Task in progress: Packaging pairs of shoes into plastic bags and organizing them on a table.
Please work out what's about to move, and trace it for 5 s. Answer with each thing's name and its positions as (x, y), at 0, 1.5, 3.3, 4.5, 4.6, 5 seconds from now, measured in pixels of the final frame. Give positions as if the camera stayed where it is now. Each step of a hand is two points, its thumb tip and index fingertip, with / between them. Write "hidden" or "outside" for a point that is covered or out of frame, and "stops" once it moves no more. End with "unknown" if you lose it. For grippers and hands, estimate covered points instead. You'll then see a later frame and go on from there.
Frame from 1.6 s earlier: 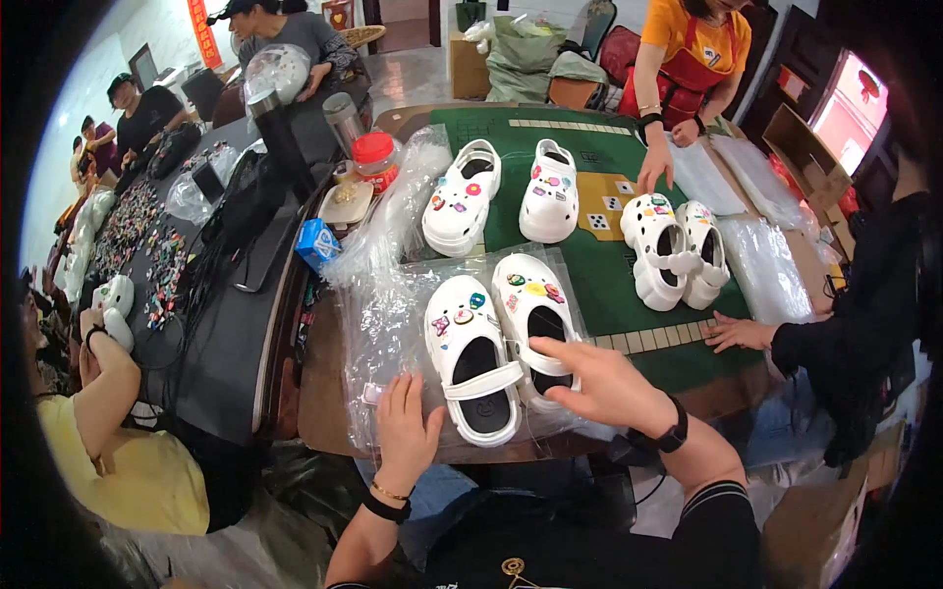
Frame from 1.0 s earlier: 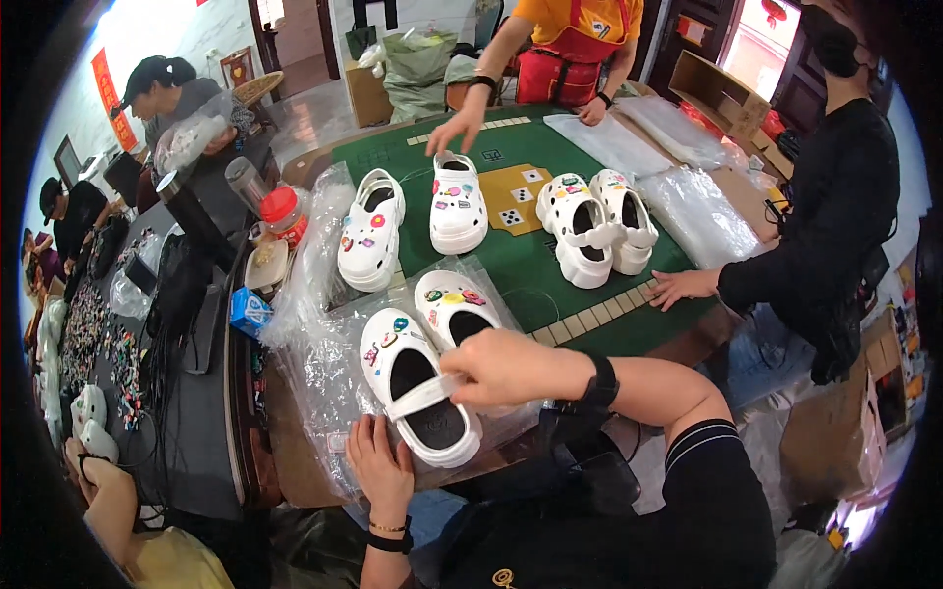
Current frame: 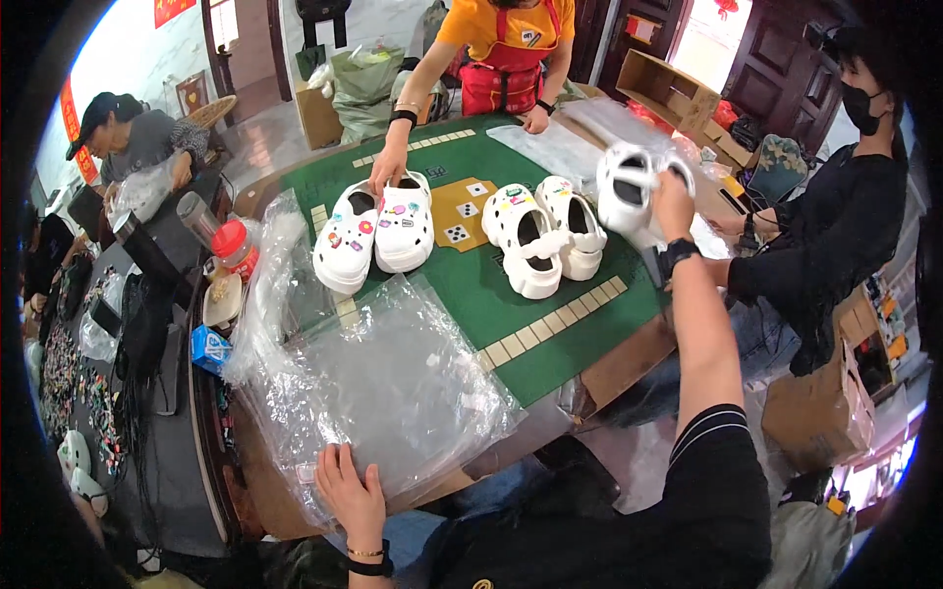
pair of white clogs with colorful charms: (642, 193) (676, 228) stops
left hand: (372, 469)/(344, 447) (362, 492)/(336, 471) outside outside outside outside
right hand: (660, 186)/(664, 181) (447, 368)/(443, 362) (447, 379)/(445, 371) (435, 383)/(435, 375) stops

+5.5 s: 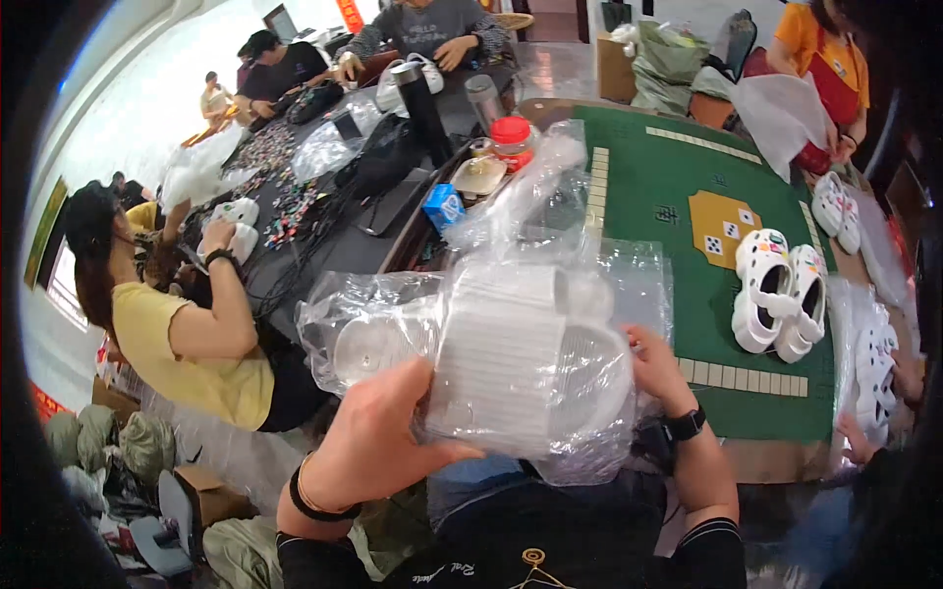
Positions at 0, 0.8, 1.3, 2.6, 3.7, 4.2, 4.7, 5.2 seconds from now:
pair of light gray slide sandals: (494, 353) (599, 313) (599, 313) (601, 303) (585, 347) (413, 400) (533, 323) (572, 332)
clear plastic sandal bag: (479, 356) (594, 334) (612, 337) (615, 319) (629, 315) (617, 320) (619, 322) (619, 288)
left hand: (474, 450)/(427, 400) (489, 375)/(484, 360) (553, 392)/(560, 341) (608, 307)/(604, 299) (586, 367)/(581, 367) (386, 422)/(384, 404) (510, 319)/(506, 298) (564, 359)/(548, 337)
right hand: (616, 353)/(615, 337) (680, 316)/(676, 306) (706, 293)/(708, 287) (680, 288)/(681, 284) (700, 272)/(699, 280) (687, 271)/(689, 275) (663, 281)/(667, 282) (673, 299)/(675, 296)

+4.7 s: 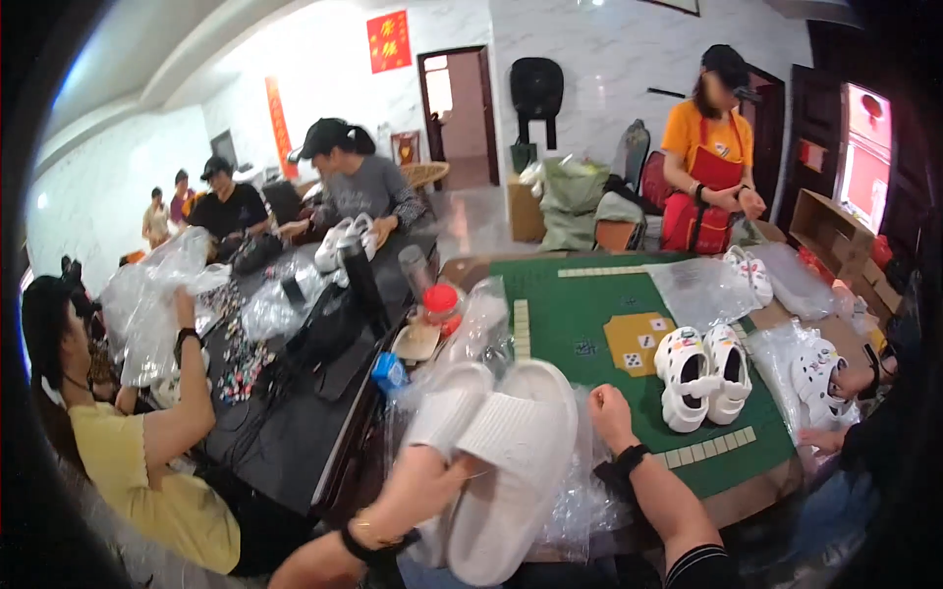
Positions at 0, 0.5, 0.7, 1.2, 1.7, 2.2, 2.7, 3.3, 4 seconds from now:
pair of light gray slide sandals: (489, 456) (522, 459) (523, 463) (523, 463) (523, 463) (521, 461) (519, 459) (522, 457) (526, 433)
clear plastic sandal bag: (563, 442) (558, 412) (542, 407) stops
left hand: (469, 457)/(463, 441) (521, 482)/(502, 468) (489, 495)/(481, 473) (489, 515)/(466, 485) (493, 515)/(469, 486) (497, 516)/(473, 485) unknown
right hand: (595, 398)/(598, 397) (605, 410)/(607, 407) (608, 413)/(608, 411) (557, 499)/(560, 480) (552, 475)/(562, 455) (532, 473)/(551, 457) (528, 470)/(551, 455) (529, 461)/(555, 451) (559, 441)/(563, 432)

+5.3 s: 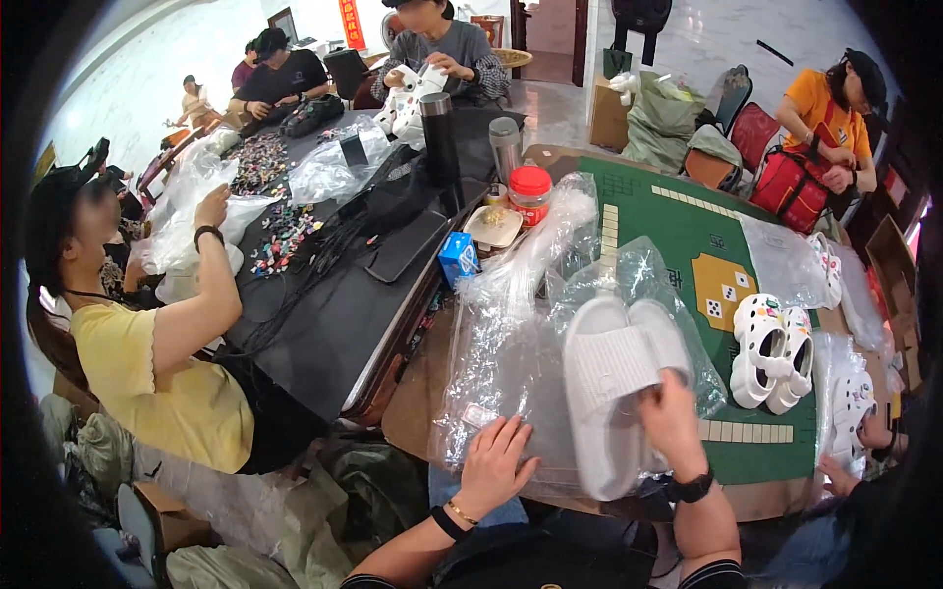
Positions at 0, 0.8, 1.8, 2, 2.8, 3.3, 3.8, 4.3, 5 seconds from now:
pair of light gray slide sandals: (623, 380) (586, 401) stops
thin clear plastic strip: hidden hidden (577, 433) (569, 443) hidden hidden hidden (605, 424) (592, 449)
left hand: (536, 460)/(527, 429) (550, 464)/(535, 426) (574, 445)/(582, 448) (536, 423)/(550, 416) (620, 540)/(645, 512) (606, 510)/(644, 441) outside/(610, 411) (586, 447)/(592, 419) (515, 441)/(527, 450)
right hand: (649, 394)/(655, 380) (650, 405)/(659, 406) (593, 438)/(584, 412) (594, 448)/(584, 453) (629, 431)/(621, 435) (632, 437)/(624, 436) (631, 429)/(623, 426) (630, 426)/(622, 429) (651, 450)/(651, 438)

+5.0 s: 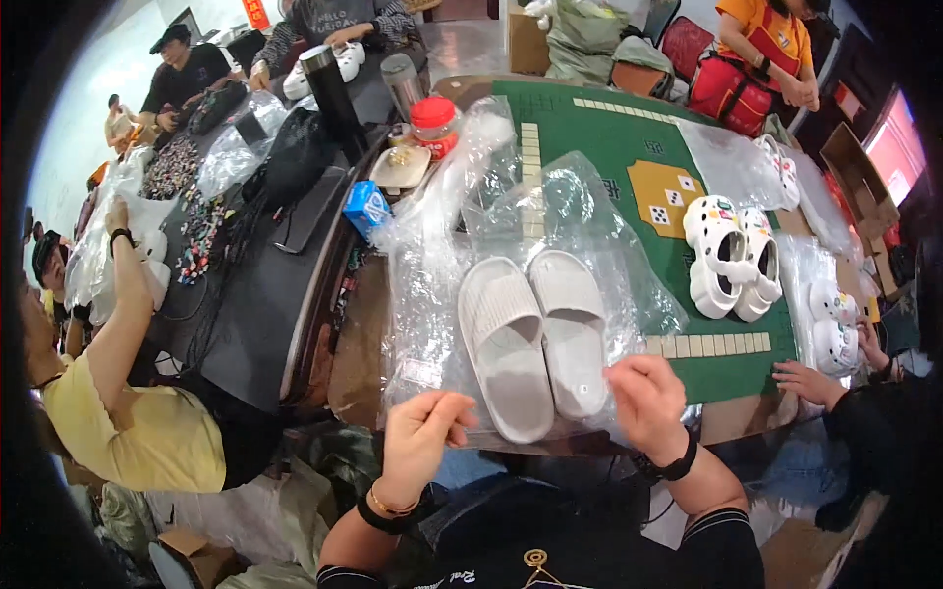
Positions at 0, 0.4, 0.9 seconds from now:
thin clear plastic strip: (542, 392) (554, 444) (539, 332)
left hand: (455, 396)/(471, 403) (511, 429)/(500, 446) (495, 368)/(507, 388)
right hand: (611, 382)/(607, 370) (578, 414)/(570, 405) (578, 355)/(565, 337)

